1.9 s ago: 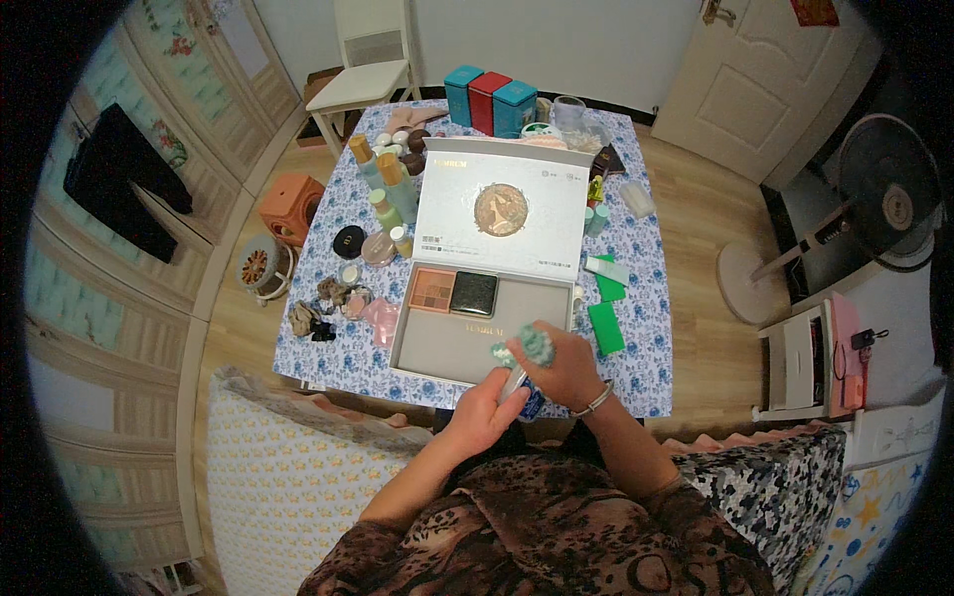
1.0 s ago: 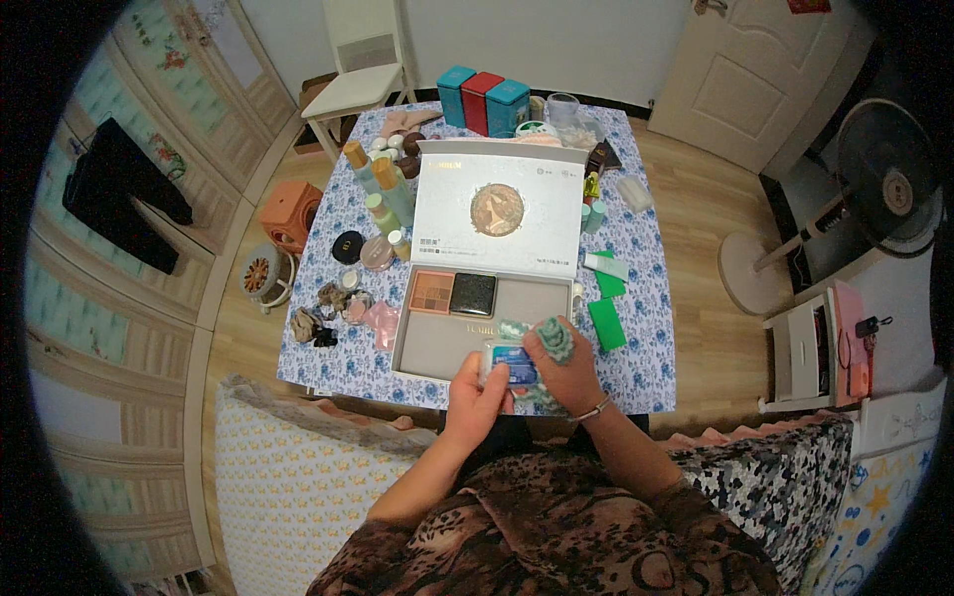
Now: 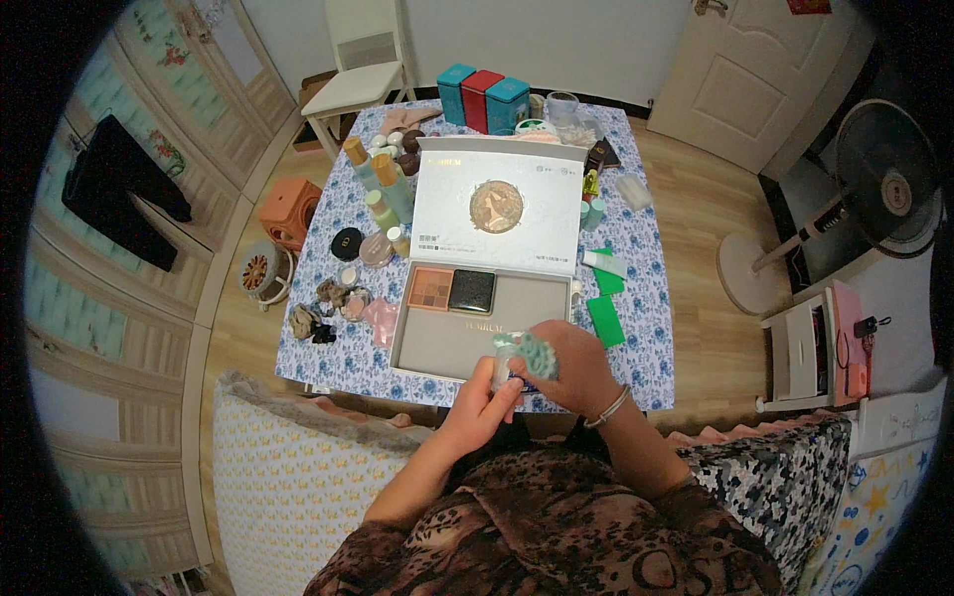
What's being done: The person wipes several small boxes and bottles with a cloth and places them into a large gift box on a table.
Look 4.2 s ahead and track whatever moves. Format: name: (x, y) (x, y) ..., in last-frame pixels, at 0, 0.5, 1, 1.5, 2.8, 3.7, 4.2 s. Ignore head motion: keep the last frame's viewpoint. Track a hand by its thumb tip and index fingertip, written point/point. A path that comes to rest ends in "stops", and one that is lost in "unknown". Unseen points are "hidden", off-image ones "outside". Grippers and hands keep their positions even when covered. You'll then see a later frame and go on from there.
green and white zigzag cloth: (534, 356) (550, 400) (525, 349) (532, 357) (532, 355) (639, 295) (647, 187)
small blue-labelled plastic box: (508, 375) (511, 373) (509, 297) stops
left hand: (514, 382)/(513, 373) (501, 350)/(501, 359) (502, 326)/(501, 330) (505, 325)/(507, 328) (506, 334)/(506, 325) (575, 315)/(576, 309) (637, 258)/(626, 241)
right hand: (517, 367)/(529, 340) (521, 369)/(517, 365) (515, 309)/(522, 314) (512, 323)/(527, 308) (515, 324)/(528, 304) (638, 263)/(638, 270) (634, 189)/(658, 178)

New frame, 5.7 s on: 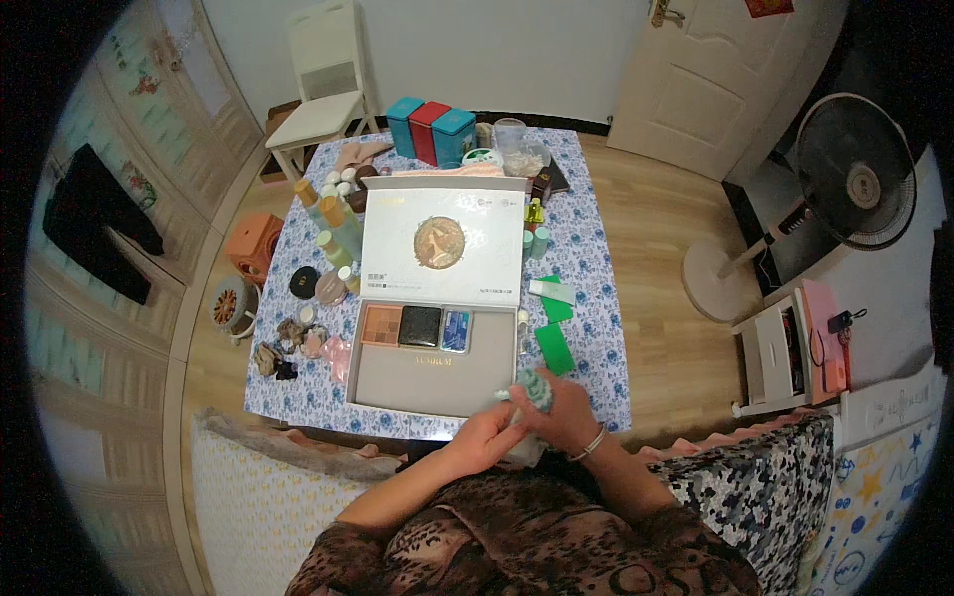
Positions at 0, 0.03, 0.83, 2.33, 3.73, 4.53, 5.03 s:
green and white zigzag cloth: (534, 389) (538, 388) (546, 386) (542, 405) (509, 390) stops
translucent white plastic box: (525, 446) (523, 446) (499, 413) (504, 388) (487, 344) (485, 332) (485, 332)
left hand: (527, 424)/(522, 419) (524, 423)/(517, 417) (505, 425)/(491, 412) (477, 395)/(497, 405) (481, 351)/(480, 361) (484, 356)/(486, 356) (483, 358)/(490, 355)
right hand: (514, 395)/(526, 381) (520, 389)/(528, 378) (530, 396)/(533, 375) (546, 371)/(543, 370) (488, 380)/(512, 355) (481, 366)/(500, 344) (486, 364)/(497, 349)

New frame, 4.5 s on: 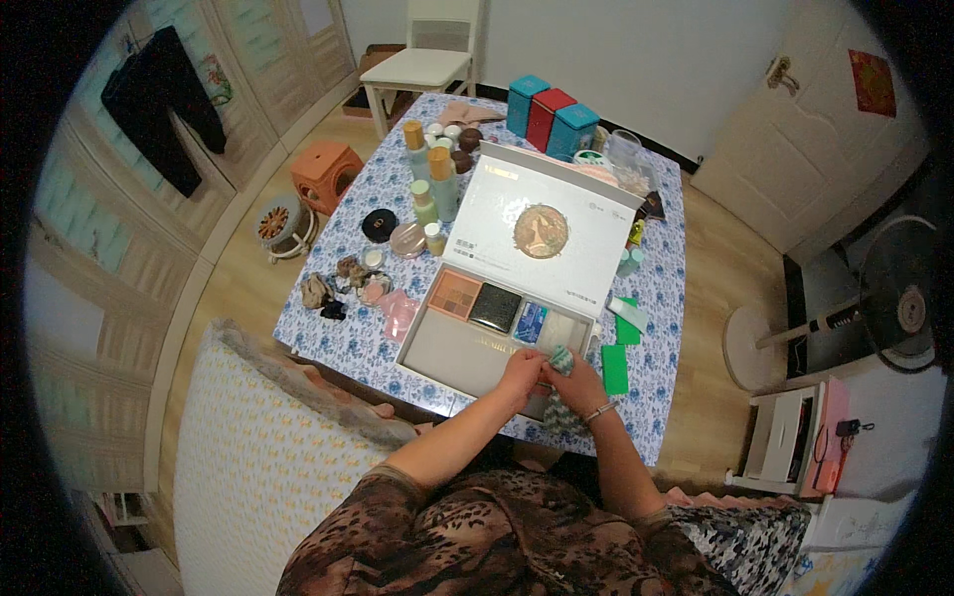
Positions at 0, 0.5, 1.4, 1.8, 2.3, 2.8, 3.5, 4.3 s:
green and white zigzag cloth: (559, 390) (563, 396) (575, 410) (616, 366) (614, 374) (598, 411) (607, 408) (623, 417)
flat green box: (614, 368) (614, 368) (614, 368) (612, 356) (614, 362) (588, 387) (580, 425) (586, 447)
left hand: (546, 356)/(547, 356) (545, 358)/(552, 357) (551, 369)/(554, 364) (589, 402)/(592, 400) (576, 403)/(580, 405) (592, 398)/(595, 386) (586, 438)/(592, 411) (581, 434)/(581, 435)
right hand: (543, 366)/(563, 348) (548, 365)/(560, 352) (572, 380)/(577, 373) (606, 374)/(633, 362) (600, 387)/(630, 369) (584, 416)/(614, 381) (584, 408)/(595, 395) (595, 416)/(605, 411)

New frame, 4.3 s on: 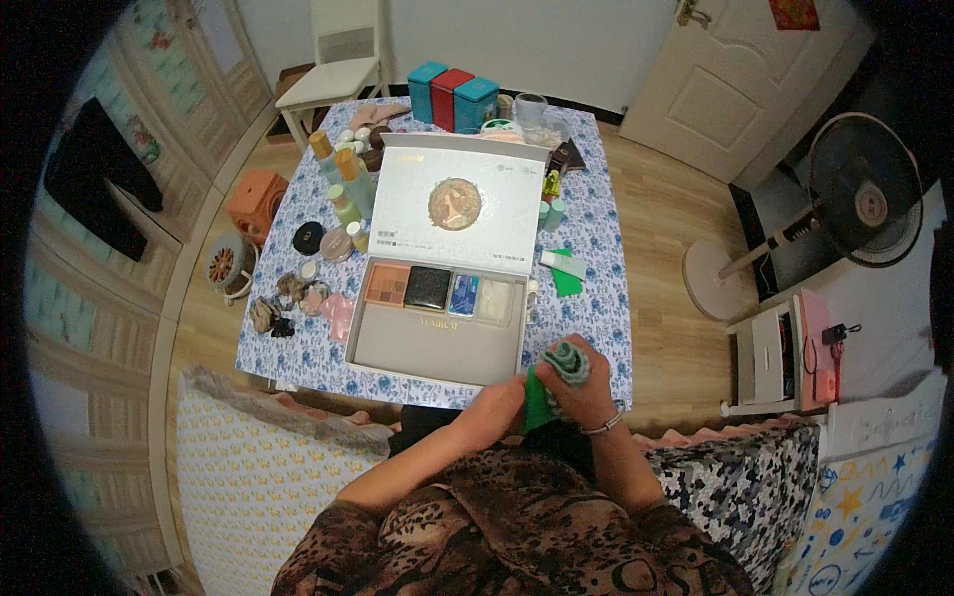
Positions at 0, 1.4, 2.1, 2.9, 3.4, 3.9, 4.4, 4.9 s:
green and white zigzag cloth: (566, 362) (531, 403) (548, 377) (518, 379) (521, 372) (565, 334) (566, 274) (562, 285)
flat green box: (535, 401) (510, 367) (515, 373) (482, 346) (503, 358) stops
pale green tube with white cap: (563, 262) (563, 262) (563, 262) (563, 262) (563, 262) (563, 262) (558, 261) (543, 274)
left hand: (530, 389)/(535, 392) (515, 366)/(501, 347) (516, 387)/(503, 361) (480, 342)/(471, 340) (499, 355)/(482, 360) (506, 355)/(490, 361) (555, 334)/(538, 342) (553, 329)/(542, 329)
right hand: (535, 367)/(547, 360) (535, 354)/(525, 360) (525, 377)/(539, 353) (503, 390)/(519, 364) (505, 381)/(520, 343) (547, 335)/(565, 326) (557, 283)/(577, 254) (552, 296)/(571, 276)

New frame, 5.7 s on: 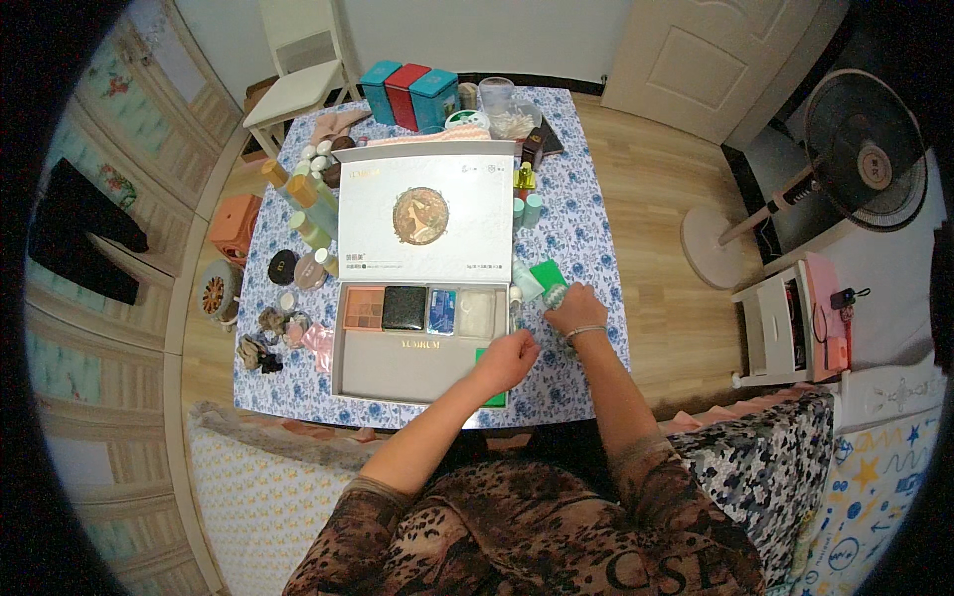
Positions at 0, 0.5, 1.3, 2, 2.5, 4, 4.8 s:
green and white zigzag cloth: (556, 298) (555, 357) (556, 384) (569, 385) (551, 384) (549, 409) (549, 373)
flat green box: (549, 277) (534, 324) (519, 395) (535, 448) (506, 438) (482, 444) (464, 391)
left hand: (537, 349)/(529, 349) (544, 346)/(541, 325) (525, 408)/(528, 396) (533, 420)/(543, 448) (528, 411)/(515, 406) (508, 412)/(493, 392) (477, 362)/(464, 362)
right hand: (545, 313)/(574, 295) (538, 371)/(563, 333) (539, 360)/(541, 358) (553, 373)/(556, 373) (529, 380)/(541, 359) (529, 408)/(530, 378) (529, 375)/(549, 359)

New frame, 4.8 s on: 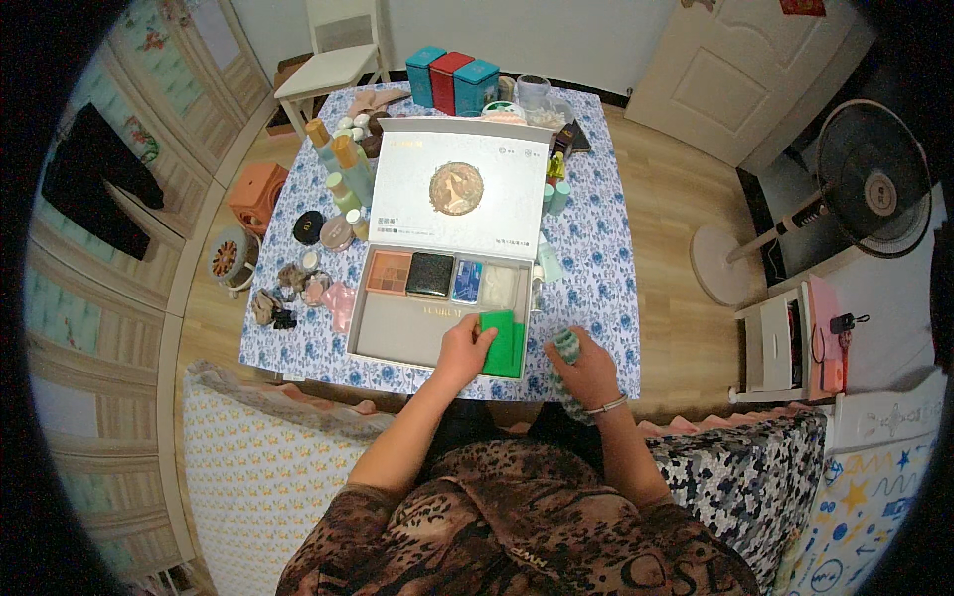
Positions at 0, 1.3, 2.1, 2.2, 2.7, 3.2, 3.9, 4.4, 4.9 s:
green and white zigzag cloth: (566, 349) (553, 317) (566, 298) (574, 313) (570, 329) (557, 338) (540, 342) (547, 352) (526, 387)
pale green tube with white cap: (549, 259) (549, 259) (558, 257) (565, 265) (531, 301) (542, 381) (540, 344) (532, 345) (502, 351)
left hand: (497, 333)/(483, 333) (507, 328)/(500, 321) (543, 316)/(537, 303) (543, 313)/(536, 301) (533, 325)/(535, 326) (546, 370)/(553, 382) (542, 364)/(546, 362) (526, 356)/(513, 374) (496, 331)/(498, 341)
right hand: (547, 348)/(566, 336) (540, 312)/(551, 305) (561, 281)/(575, 276) (565, 290)/(571, 290) (579, 306)/(577, 293) (561, 316)/(564, 312) (539, 342)/(544, 319) (527, 372)/(535, 322) (515, 388)/(519, 350)

